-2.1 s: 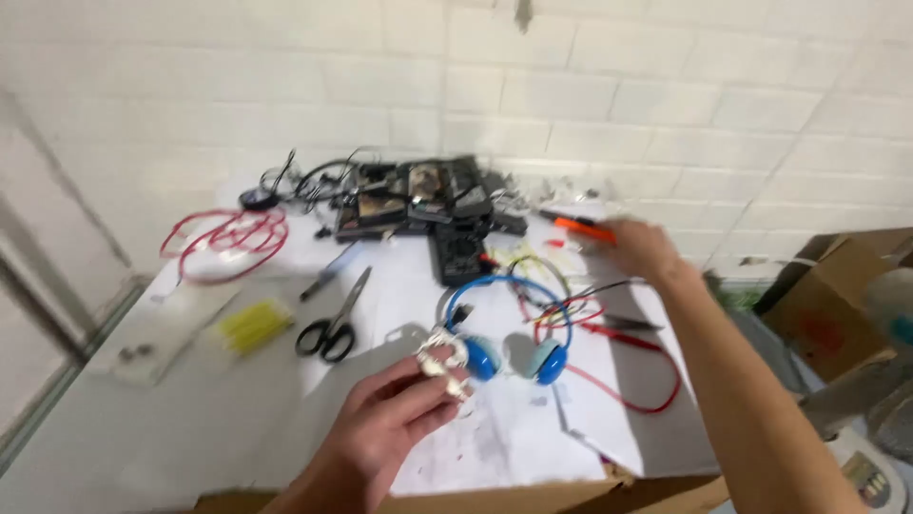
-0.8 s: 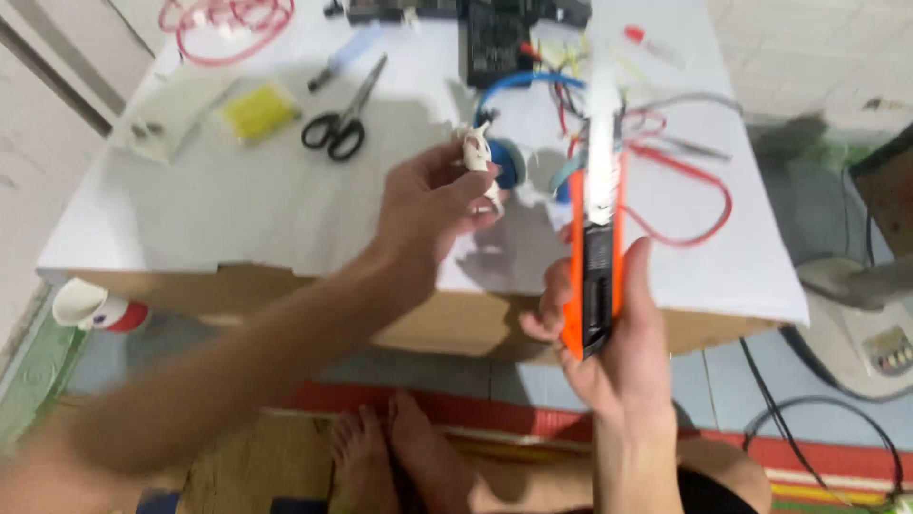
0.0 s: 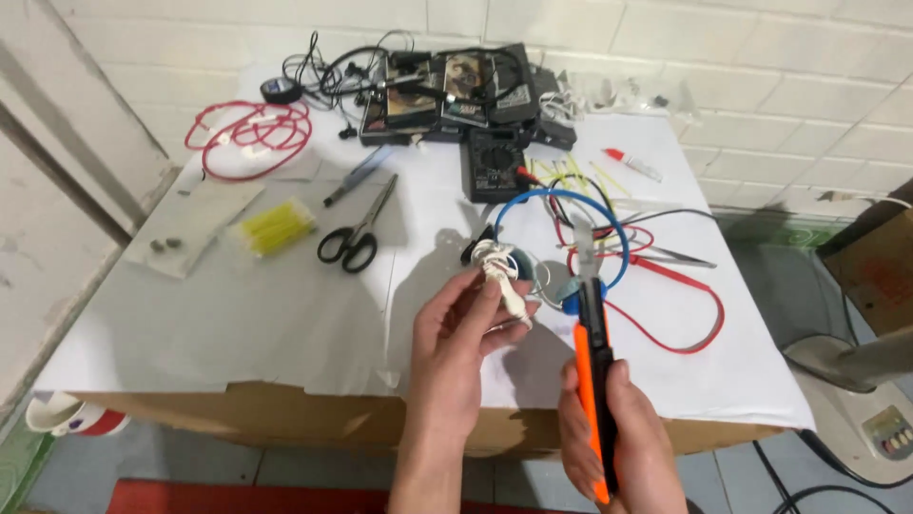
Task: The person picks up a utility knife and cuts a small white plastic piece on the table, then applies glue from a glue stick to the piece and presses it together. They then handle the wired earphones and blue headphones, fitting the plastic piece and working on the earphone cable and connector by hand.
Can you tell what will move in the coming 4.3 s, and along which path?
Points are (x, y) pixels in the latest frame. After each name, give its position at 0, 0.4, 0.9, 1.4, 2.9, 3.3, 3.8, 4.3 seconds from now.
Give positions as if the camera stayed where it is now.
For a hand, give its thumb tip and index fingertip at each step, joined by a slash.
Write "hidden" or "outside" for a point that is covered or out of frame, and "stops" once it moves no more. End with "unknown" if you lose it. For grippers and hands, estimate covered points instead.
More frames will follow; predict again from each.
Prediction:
orange utility knife: (593, 357) (587, 416) (534, 451) (539, 454) (558, 456) stops
bundle of white wired earphones: (495, 266) (499, 276) (487, 322) (498, 329) (488, 330) stops
white plastic casing half: (514, 301) (530, 312) (539, 346) (539, 352) (535, 358) stops
left hand: (493, 289)/(506, 271) (511, 302)/(513, 289) (510, 346)/(503, 355) (521, 366)/(506, 336) (517, 365)/(523, 356) (519, 360)/(523, 373) (516, 381)/(520, 384) (513, 370)/(515, 370)
right hand: (627, 360)/(562, 380) (601, 450)/(558, 471) (525, 501)/(515, 475) (537, 495)/(519, 468) (554, 495)/(534, 478) (557, 493)/(534, 479) (566, 506)/(548, 484) (551, 499)/(549, 478)

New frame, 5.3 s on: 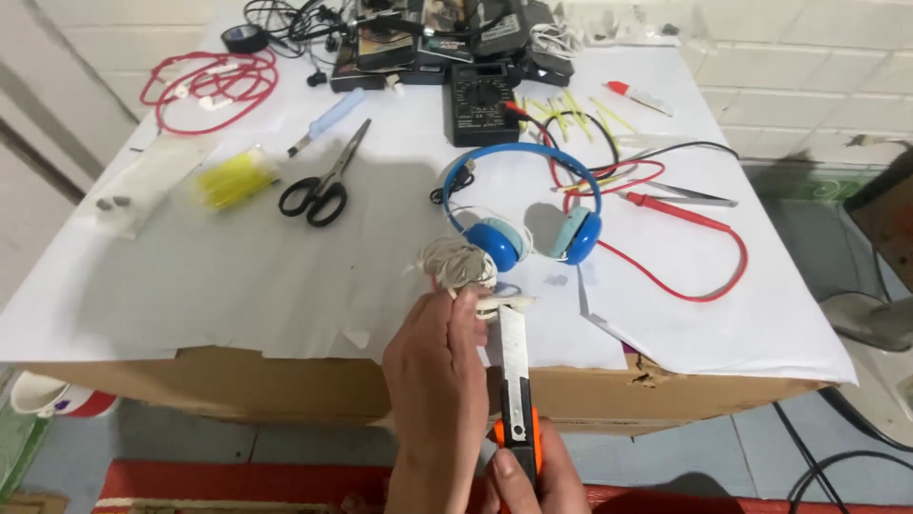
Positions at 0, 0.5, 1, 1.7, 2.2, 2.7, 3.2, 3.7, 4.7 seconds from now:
orange utility knife: (516, 411) (621, 391) (594, 289) (568, 290) (569, 281) (560, 309) (564, 321) (579, 315) (574, 341)
bundle of white wired earphones: (458, 266) (430, 237) (461, 250) (421, 238) (422, 247) (426, 258) (419, 259) (422, 267) (426, 266)
white plastic casing half: (502, 303) (480, 278) (504, 292) (458, 285) (495, 286) (484, 318) (464, 317) (475, 317) (456, 327)
left hand: (466, 302)/(481, 308) (462, 250)/(438, 281) (482, 273)/(487, 292) (458, 312)/(474, 278) (429, 299)/(405, 316) (458, 324)/(462, 327) (440, 325)/(448, 286) (438, 317)/(450, 310) (428, 324)/(448, 322)
right hand: (502, 460)/(499, 426) (567, 418)/(583, 393) (509, 293)/(537, 305) (495, 306)/(527, 292) (503, 298)/(533, 280) (509, 328)/(534, 301) (518, 314)/(533, 306) (494, 333)/(513, 320) (467, 354)/(507, 342)

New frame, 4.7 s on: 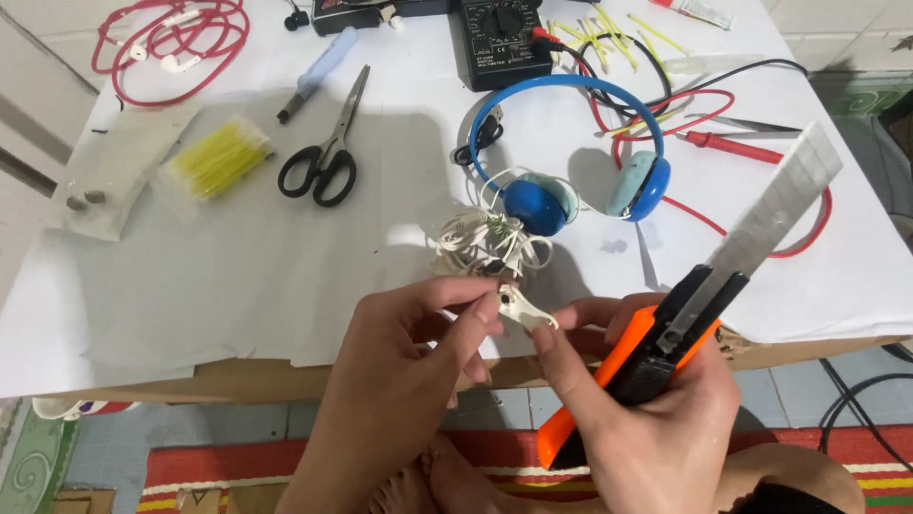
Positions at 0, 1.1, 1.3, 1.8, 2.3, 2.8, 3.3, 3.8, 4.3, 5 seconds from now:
orange utility knife: (682, 321) (688, 330) (693, 332) (710, 335) (698, 338) (690, 333) (688, 312) (600, 206) (468, 173) (725, 310)
bundle of white wired earphones: (489, 243) (487, 249) (488, 247) (493, 246) (499, 241) (500, 237) (467, 244) (467, 244) (402, 213) (428, 211)
white plastic casing half: (525, 310) (532, 313) (534, 312) (542, 312) (543, 302) (553, 302) (575, 297) hidden hidden (565, 299)
white plastic casing half: hidden hidden hidden hidden hidden hidden hidden (413, 255) (315, 255) (487, 302)
blue headphones: (568, 154) (568, 154) (568, 154) (568, 154) (568, 154) (568, 154) (568, 154) (568, 154) (556, 144) (549, 159)
left hand: (493, 311)/(511, 303) (502, 331)/(505, 301) (501, 330)/(509, 302) (505, 326)/(511, 304) (518, 328)/(514, 294) (479, 307)/(474, 286) (459, 309)/(441, 275) (437, 276)/(396, 237) (332, 296)/(313, 233) (481, 336)/(493, 298)
right hand: (542, 342)/(590, 325) (552, 353)/(596, 331) (554, 352)/(603, 339) (566, 351)/(619, 348) (564, 340)/(610, 337) (572, 333)/(606, 320) (595, 324)/(632, 319) (523, 296)/(555, 241) (433, 253)/(471, 220) (660, 334)/(673, 316)

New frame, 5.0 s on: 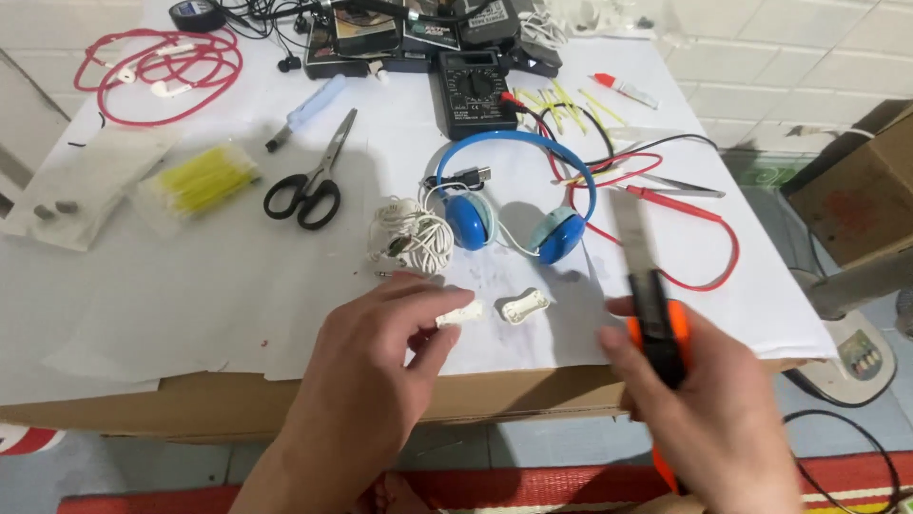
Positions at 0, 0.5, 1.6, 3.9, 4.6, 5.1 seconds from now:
orange utility knife: (653, 326) (545, 297) (548, 354) (636, 110) stops
white plastic casing half: (524, 306) (497, 304) (429, 305) (510, 411) (415, 369) (438, 366)
white plastic casing half: (458, 311) (438, 306) stops
yellow cotton swab: hidden hidden hidden hidden (488, 165) (539, 345)
left hand: (453, 338)/(464, 305) (431, 335)/(437, 281) (434, 303)/(472, 276) (500, 410)/(534, 388) (413, 371)/(449, 321) (453, 380)/(480, 335)
right hand: (601, 341)/(612, 329) (518, 325)/(547, 330) (568, 376)/(555, 320) (565, 89)/(569, 85) (500, 154)/(501, 163) (533, 380)/(527, 328)

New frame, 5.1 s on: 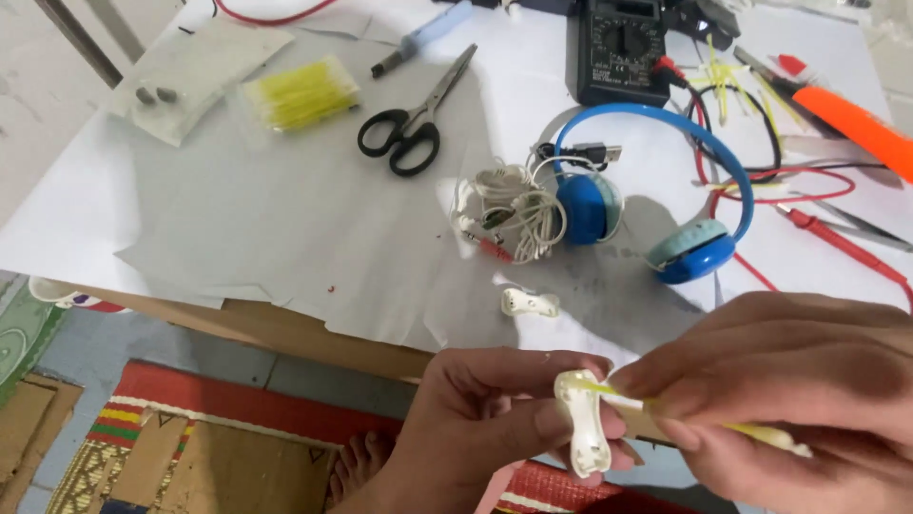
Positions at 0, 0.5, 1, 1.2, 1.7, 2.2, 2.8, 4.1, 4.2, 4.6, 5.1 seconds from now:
white plastic casing half: (583, 421) (587, 452) (567, 443) (583, 463) (575, 456) (591, 458) (594, 463) (587, 459) (590, 463) (569, 437) (571, 450)
yellow cotton swab: (692, 415) (688, 487) outside (700, 502) outside (709, 484) (710, 482) outside (686, 491) outside outside
left hand: (568, 418)/(601, 366) (570, 452)/(606, 396) (552, 435)/(589, 380) (568, 457)/(610, 405) (564, 452)/(602, 395) (577, 453)/(617, 402) (580, 453)/(625, 408) (571, 450)/(607, 406) (579, 459)/(610, 408) (551, 429)/(582, 379) (547, 442)/(598, 388)
right hand: (662, 447)/(692, 395) outside/(643, 502) outside outside/(710, 487) outside (678, 493)/(729, 480) (670, 481)/(697, 460) outside/(684, 512) outside/(644, 489) outside outside

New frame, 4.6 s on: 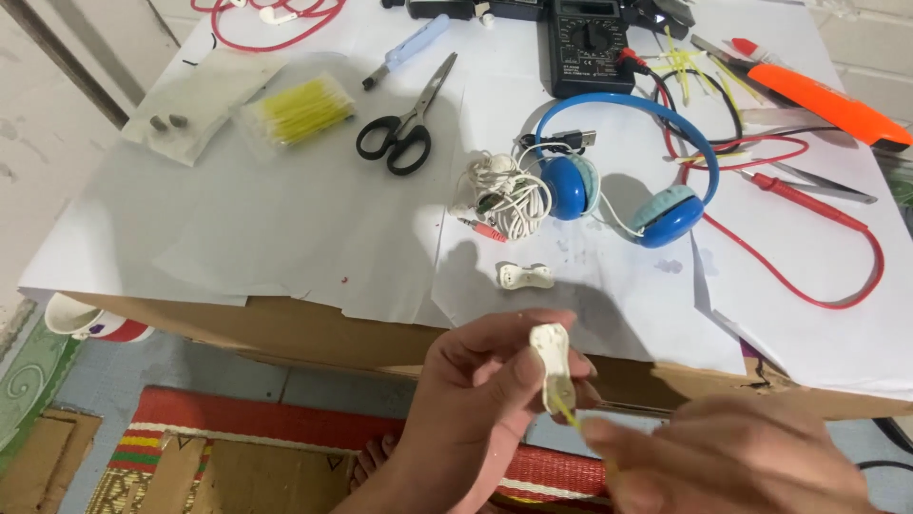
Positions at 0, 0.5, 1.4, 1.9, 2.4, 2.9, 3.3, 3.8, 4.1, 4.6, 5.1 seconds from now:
white plastic casing half: (553, 367) (556, 375) (589, 297) (629, 200) (611, 139) (604, 136) (594, 127) (585, 120) (586, 118) (587, 113) (589, 106)
yellow cotton swab: (596, 450) (595, 430) (640, 284) (711, 39) (688, 68) (656, 95) (668, 99) (653, 113) (649, 104) (668, 84) (662, 99)
left hand: (536, 358)/(562, 320) (533, 366)/(576, 325) (570, 294)/(590, 254) (610, 222)/(617, 192) (596, 166)/(605, 56) (580, 166)/(598, 65) (579, 158)/(599, 74) (574, 148)/(585, 54) (574, 146)/(581, 52) (572, 143)/(586, 50) (566, 139)/(594, 62)
right hand: (607, 483)/(612, 481) (610, 492)/(610, 459) (667, 293)/(666, 257) (715, 30)/(709, 28) (674, 80)/(690, 66) (652, 102)/(654, 82) (671, 97)/(663, 84) (659, 111)/(643, 118) (658, 105)/(645, 102) (674, 81)/(664, 74) (666, 106)/(654, 97)

